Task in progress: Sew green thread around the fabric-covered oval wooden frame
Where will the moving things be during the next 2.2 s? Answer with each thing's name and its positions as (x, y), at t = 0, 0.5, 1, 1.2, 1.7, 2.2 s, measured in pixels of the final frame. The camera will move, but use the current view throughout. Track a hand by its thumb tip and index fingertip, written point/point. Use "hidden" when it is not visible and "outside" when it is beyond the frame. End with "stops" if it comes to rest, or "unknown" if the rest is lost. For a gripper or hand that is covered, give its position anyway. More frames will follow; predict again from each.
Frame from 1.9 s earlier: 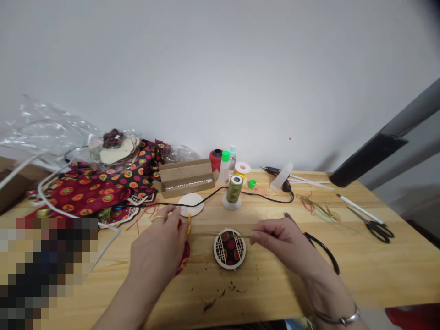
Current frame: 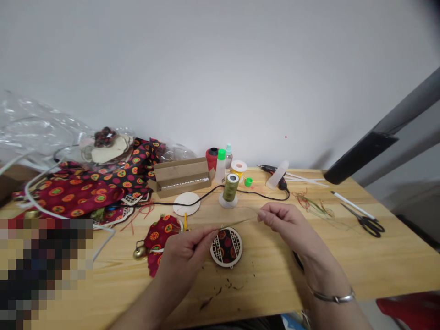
green thread strands: (236, 224) (225, 230) (223, 236) (227, 232) (233, 229) (233, 233)
left hand: (215, 234)/(224, 231) (217, 237)/(226, 239) (219, 243)/(231, 240) (219, 242)/(231, 236) (219, 238)/(229, 235) (223, 245)/(232, 239)
right hand: (257, 213)/(261, 224) (252, 213)/(240, 206) (227, 238)/(219, 238) (235, 232)/(230, 238) (246, 222)/(247, 233) (248, 225)/(251, 238)

